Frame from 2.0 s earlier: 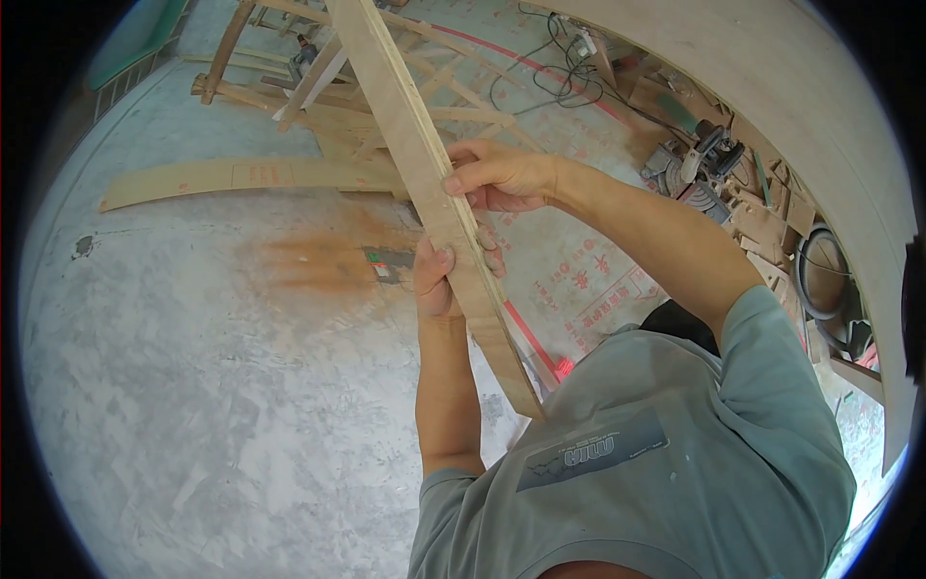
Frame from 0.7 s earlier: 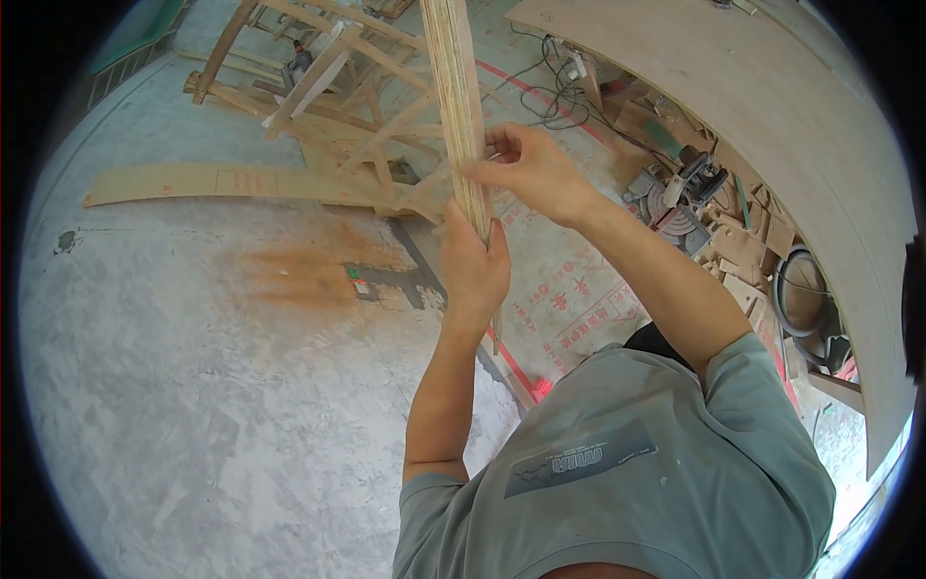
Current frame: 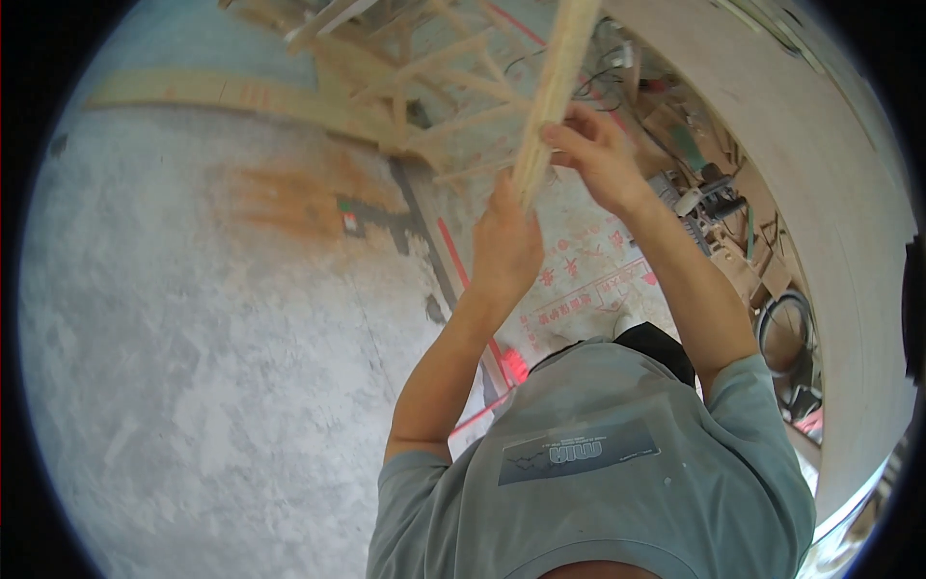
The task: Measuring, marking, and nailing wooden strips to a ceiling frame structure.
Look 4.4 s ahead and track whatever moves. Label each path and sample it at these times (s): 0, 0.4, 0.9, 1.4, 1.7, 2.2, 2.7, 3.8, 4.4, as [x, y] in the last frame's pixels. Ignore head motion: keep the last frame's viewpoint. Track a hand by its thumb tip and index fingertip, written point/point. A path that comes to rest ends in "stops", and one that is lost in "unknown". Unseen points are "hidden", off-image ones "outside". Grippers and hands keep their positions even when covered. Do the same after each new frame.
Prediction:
bundle of plywood strips: [556, 90] [537, 156] [481, 291] [460, 308] [457, 298] stops
long thin plywood strip: hidden [590, 121] [678, 276] [684, 273] [647, 220] [683, 55] [765, 64] outside outside
left hand: [528, 214]/[510, 170] [523, 263]/[507, 228] [478, 312]/[475, 307] [462, 322]/[458, 307] [495, 227]/[502, 210] [579, 68]/[579, 65] outside outside outside
right hand: [546, 132]/[540, 120] [537, 189]/[534, 192] [637, 224]/[633, 234] [628, 213]/[624, 222] [583, 166]/[583, 173] [603, 12]/[612, 12] outside outside outside

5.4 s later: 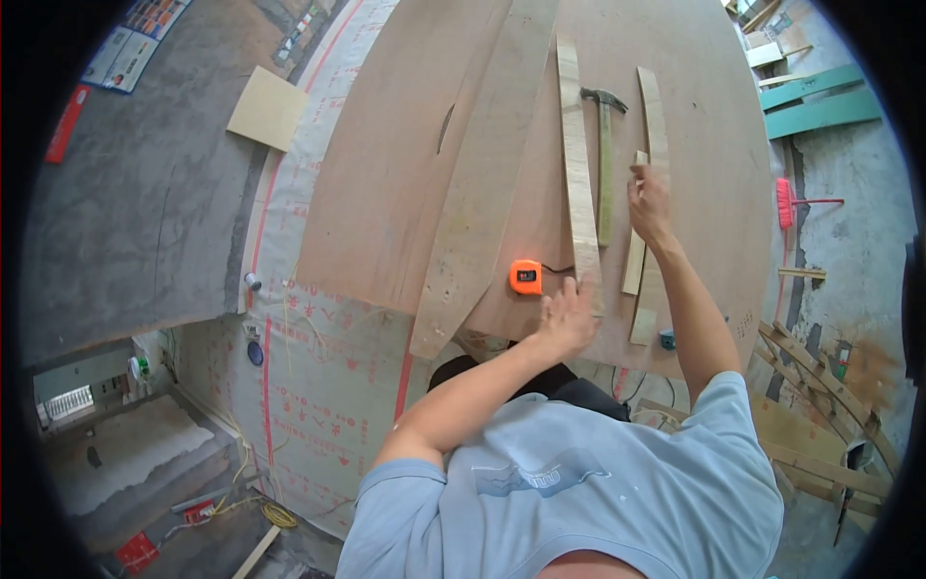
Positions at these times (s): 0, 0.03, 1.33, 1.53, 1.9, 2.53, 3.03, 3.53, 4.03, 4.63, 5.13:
claw hammer: [605, 162] [605, 162] [598, 56] [596, 62] [591, 59] [575, 52] [549, 19] [625, 133] [491, 401] [470, 379] [496, 396]
right hand: [629, 187]/[638, 172] [625, 192]/[634, 179] [603, 64]/[592, 63] [597, 69]/[596, 68] [586, 63]/[586, 60] [576, 56]/[577, 52] [571, 70]/[569, 38] [611, 176]/[643, 147] [479, 403]/[518, 389] [469, 385]/[505, 373] [478, 391]/[517, 382]

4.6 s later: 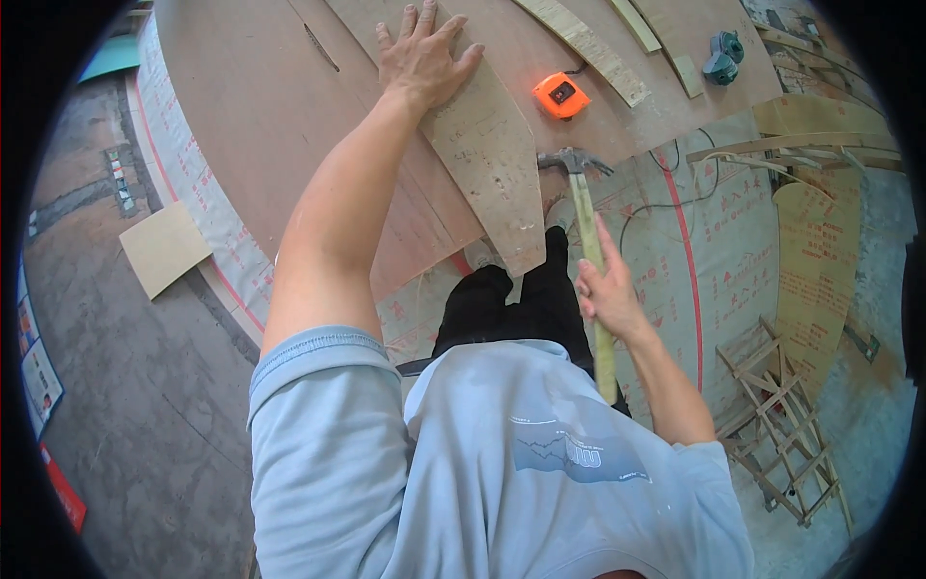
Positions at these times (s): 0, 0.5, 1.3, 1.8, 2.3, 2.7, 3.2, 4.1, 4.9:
long thin plywood strip: [667, 35] [667, 35] [667, 35] [667, 35] [667, 35] outside outside [708, 25] [589, 474]
claw hammer: [593, 253] [633, 246] [628, 181] [601, 29] [659, 71] stops
left hand: [481, 47]/[458, 15] [478, 48]/[456, 16] [458, 50]/[449, 20] [430, 64]/[426, 29] [530, 10]/outside outside outside [714, 91]/[642, 13] [549, 440]/[588, 425]
right hand: [592, 260]/[609, 218] [606, 258]/[627, 217] [612, 217]/[639, 159] [598, 60]/[600, 32] [742, 137]/[752, 141] [728, 86]/[720, 82] [725, 89]/[715, 83] [679, 275]/[702, 243] [627, 444]/[636, 436]

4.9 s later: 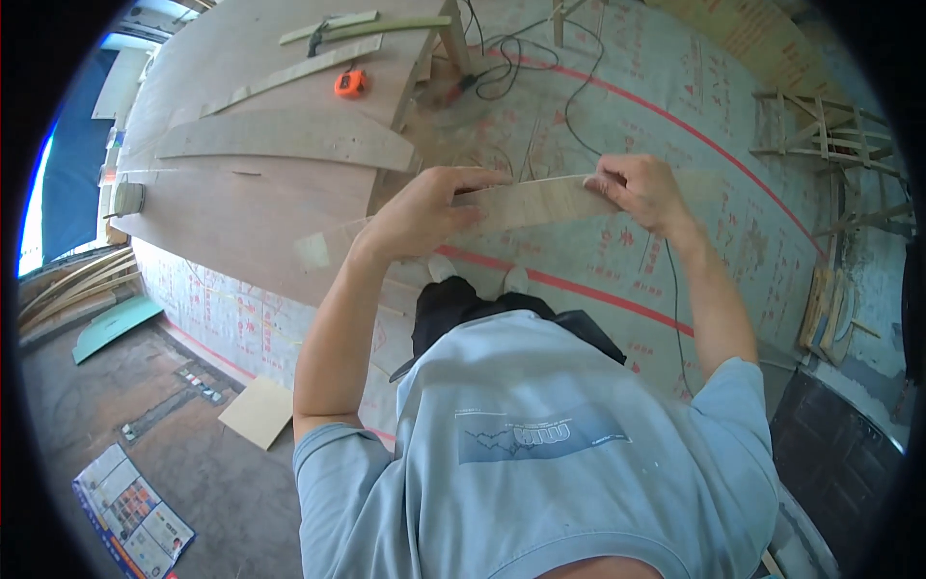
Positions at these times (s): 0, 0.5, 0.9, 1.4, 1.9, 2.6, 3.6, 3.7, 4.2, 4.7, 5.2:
long thin plywood strip: [532, 203] [433, 236] [423, 208] [415, 188] [400, 187] [394, 185] [366, 180] [362, 180] [347, 175] [334, 176] [312, 171]
left hand: [478, 216]/[505, 181] [354, 229]/[350, 232] [356, 194]/[338, 195] [370, 187]/[329, 184] [359, 180]/[320, 184] unknown
right hand: [589, 176]/[606, 173] [516, 239]/[534, 244] [551, 264]/[566, 269] [527, 217]/[547, 219] [516, 213]/[533, 211] [497, 208]/[517, 207] [476, 201]/[501, 209] [470, 200]/[495, 208] [443, 194]/[467, 193] [459, 204]/[465, 207] [435, 203]/[442, 192]

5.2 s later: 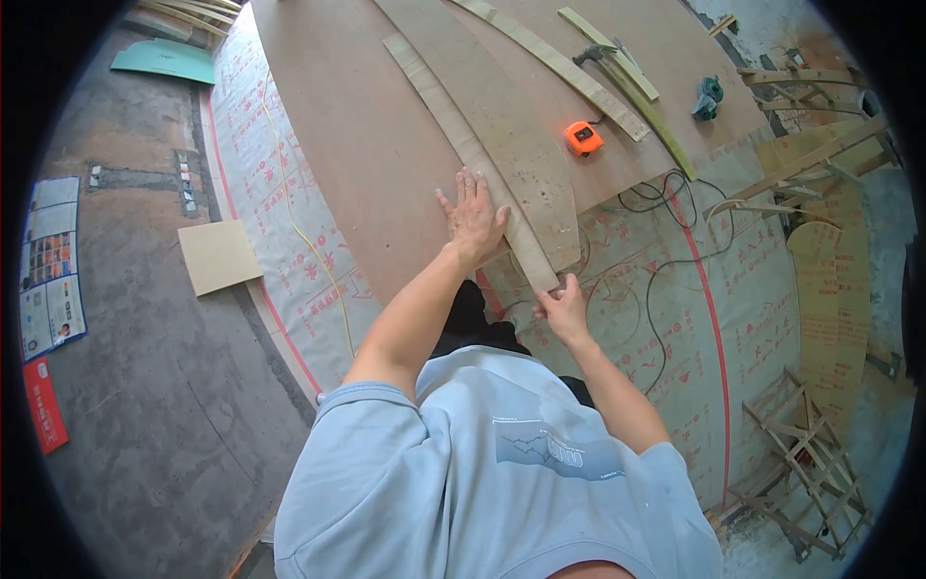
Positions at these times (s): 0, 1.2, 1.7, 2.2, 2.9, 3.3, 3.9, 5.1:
long thin plywood strip: [475, 156] [436, 107] [425, 92] [410, 77] [390, 53] [385, 44] [352, 17] [538, 26]
long thin plywood strip: [557, 61] [557, 61] [557, 61] [557, 61] [557, 61] [557, 61] [557, 61] [486, 15]
left hand: [500, 208]/[472, 173] [496, 196]/[469, 157] [483, 174]/[459, 141] [464, 220]/[457, 186] [393, 205]/[378, 179] stops
right hand: [539, 292]/[551, 286] [526, 215]/[504, 180] [516, 204]/[484, 157] [506, 179]/[465, 131] [475, 125]/[436, 85] [466, 109]/[428, 72] [438, 68]/[414, 45] [611, 89]/[620, 102]

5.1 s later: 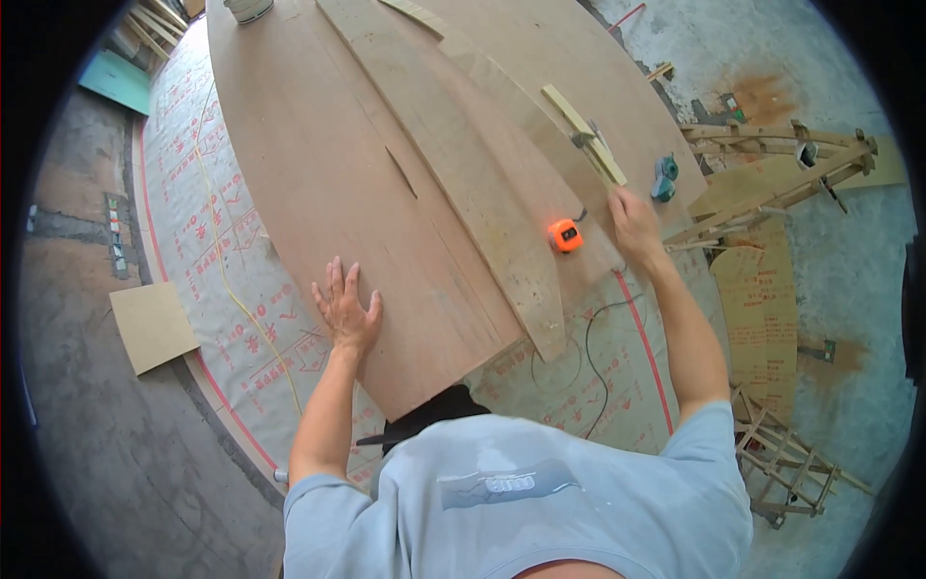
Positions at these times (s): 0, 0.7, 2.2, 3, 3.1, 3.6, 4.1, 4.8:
long thin plywood strip: [538, 123] [504, 334] [477, 293] [452, 250] [447, 246] [438, 222] [427, 196] [413, 166]
left hand: [377, 296]/[357, 266] [500, 318]/[478, 281] [482, 286]/[458, 250] [471, 261]/[447, 227] [469, 256]/[443, 222] unknown
right hand: [613, 196]/[615, 205] [556, 396]/[555, 400] [530, 379]/[539, 386] [533, 385]/[531, 391] [531, 378]/[528, 385] [523, 374]/[530, 375] [519, 322]/[501, 299] [491, 270]/[475, 246]

